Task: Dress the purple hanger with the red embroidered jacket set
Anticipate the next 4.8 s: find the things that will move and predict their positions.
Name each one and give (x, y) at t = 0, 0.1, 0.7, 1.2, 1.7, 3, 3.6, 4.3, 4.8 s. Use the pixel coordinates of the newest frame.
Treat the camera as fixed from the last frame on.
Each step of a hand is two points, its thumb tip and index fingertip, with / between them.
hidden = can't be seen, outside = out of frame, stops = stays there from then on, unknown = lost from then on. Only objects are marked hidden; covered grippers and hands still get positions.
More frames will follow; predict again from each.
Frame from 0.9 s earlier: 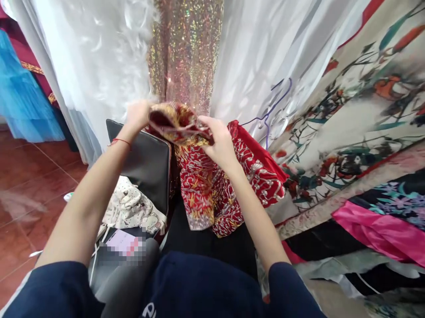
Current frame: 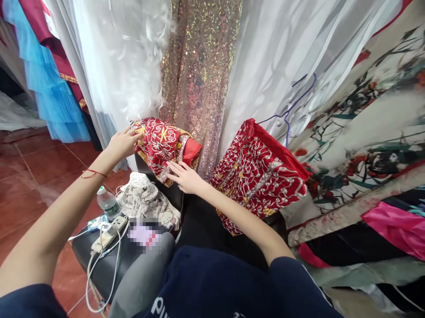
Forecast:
red embroidered skirt: (256, 177) (256, 177) (250, 180) (262, 184) (276, 179) (271, 177) (271, 178) (266, 177) (266, 175)
purple wire hanger: (286, 117) (286, 117) (286, 117) (298, 115) stops
left hand: (138, 145)/(145, 137) (152, 136)/(158, 134) (260, 120)/(257, 116) (254, 138)/(249, 142) (252, 138)/(251, 141) (248, 138)/(252, 138) (246, 139)/(251, 138) (247, 142)/(251, 137) (245, 142)/(252, 136)
right hand: (180, 184)/(167, 175) (178, 185)/(166, 175) (264, 174)/(265, 171) (258, 165)/(259, 165) (256, 165)/(254, 166) (248, 152)/(247, 152) (252, 155)/(247, 144) (250, 154)/(248, 146) (246, 155)/(245, 146)

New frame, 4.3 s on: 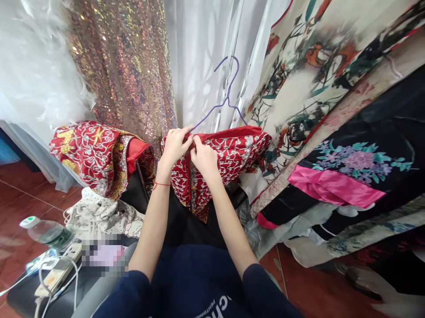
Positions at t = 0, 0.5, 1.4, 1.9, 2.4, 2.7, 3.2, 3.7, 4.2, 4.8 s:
purple wire hanger: (226, 103) (226, 102) (226, 103) (226, 103) (225, 103) (225, 103) (226, 103) (225, 104) (225, 104) (220, 112)
left hand: (191, 136)/(195, 130) (189, 136)/(195, 129) (180, 144)/(194, 129) (187, 143)/(194, 129) (188, 139)/(194, 129) (191, 141)/(196, 130) (193, 133)/(194, 131) (192, 132)/(190, 138) (192, 130)/(191, 135) (167, 135)/(171, 136)
right hand: (196, 147)/(194, 139) (194, 148)/(193, 140) (205, 155)/(204, 165) (193, 146)/(194, 147) (180, 164)/(182, 169) (215, 180)/(220, 186) (196, 151)/(196, 151) (189, 142)/(189, 150) (190, 179)/(191, 186) (242, 130)/(244, 124)

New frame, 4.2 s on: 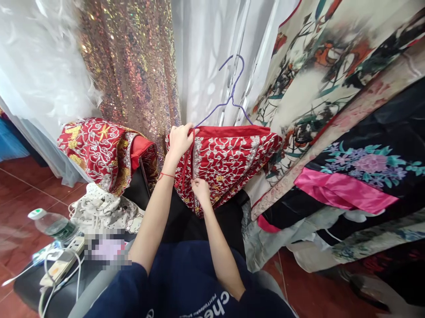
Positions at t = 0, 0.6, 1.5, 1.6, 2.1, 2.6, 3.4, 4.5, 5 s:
red embroidered skirt: (220, 163) (213, 163) (216, 185) (215, 188) (206, 204) (200, 205) (210, 193) (181, 112) (141, 137)
purple wire hanger: (230, 102) (225, 111) stops
left hand: (196, 129)/(194, 134) (170, 133)/(175, 134) (176, 152)/(181, 144) (176, 154)/(181, 145) (177, 169)/(185, 166) (174, 170)/(181, 165) (195, 219)/(190, 209) (124, 61)/(142, 43) (53, 64)/(72, 80)
right hand: (193, 178)/(193, 185) (246, 130)/(248, 123) (263, 179)/(273, 168) (256, 186)/(262, 181) (230, 199)/(234, 202) (212, 213)/(215, 200) (221, 172)/(216, 171) (175, 187)/(194, 167) (200, 159)/(194, 144)

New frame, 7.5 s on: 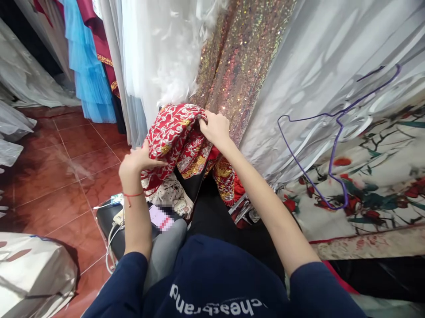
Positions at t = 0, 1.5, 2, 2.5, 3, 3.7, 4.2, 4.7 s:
red embroidered skirt: (174, 137) (254, 150) (236, 191) (255, 207) (282, 204) (293, 202) (288, 193) (280, 197)
purple wire hanger: (329, 133) (329, 133) (329, 133) (329, 133) (329, 133) (334, 117) (325, 111) (322, 111)
left hand: (172, 166)/(155, 143) (210, 148)/(205, 130) (237, 162)/(234, 166) (253, 167)/(245, 170) (308, 154)/(299, 166) (302, 158)/(291, 163) (297, 158)/(290, 163) (283, 173)/(278, 170)
right hand: (202, 119)/(203, 119) (306, 148)/(308, 140) (261, 210)/(263, 186) (289, 204)/(287, 199) (307, 216)/(303, 222) (370, 215)/(354, 211) (351, 158)/(342, 163) (333, 156)/(326, 163)

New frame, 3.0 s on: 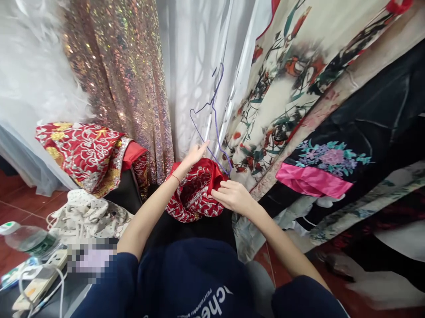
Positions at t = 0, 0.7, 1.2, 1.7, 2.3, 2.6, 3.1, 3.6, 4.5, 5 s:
red embroidered skirt: (196, 192) (207, 185) (202, 179) (199, 185) (202, 180) (197, 180) (202, 179) (205, 181) (202, 175) (199, 162)
purple wire hanger: (210, 115) (205, 112) (203, 108) (204, 108) (204, 110) (206, 108) (207, 108) (208, 111) (215, 113) (214, 112)
left hand: (208, 143)/(206, 154) (203, 148)/(201, 153) (198, 149)/(198, 154) (196, 164)/(194, 163) (203, 201)/(205, 204) (183, 161)/(178, 156) (212, 217)/(225, 205) (186, 170)/(174, 181) (172, 154)/(172, 159) unknown
right hand: (211, 193)/(215, 198) (244, 175)/(240, 175) (224, 139)/(223, 144) (217, 140)/(218, 146) (219, 143)/(227, 148) (220, 142)/(228, 147) (219, 141)/(227, 146) (220, 140)/(228, 146) (229, 139)/(234, 146) (230, 138)/(234, 145)

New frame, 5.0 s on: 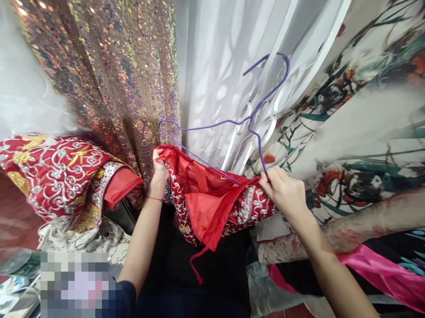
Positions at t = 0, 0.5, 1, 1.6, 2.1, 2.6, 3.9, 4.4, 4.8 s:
red embroidered skirt: (211, 199) (208, 192) (216, 196) (212, 192) (220, 197) (219, 196) (214, 195) (219, 195) (229, 187)
purple wire hanger: (243, 129) (244, 131) (248, 133) (249, 131) (251, 128) (251, 127) (254, 127) (258, 127) (258, 127)
right hand: (262, 173)/(268, 184) (264, 174)/(271, 186) (271, 177)/(276, 189) (231, 206)/(221, 203) (209, 155)/(206, 155) (179, 149)/(170, 142) (216, 162)/(214, 159) (212, 148)/(210, 144) (195, 192)/(193, 195)

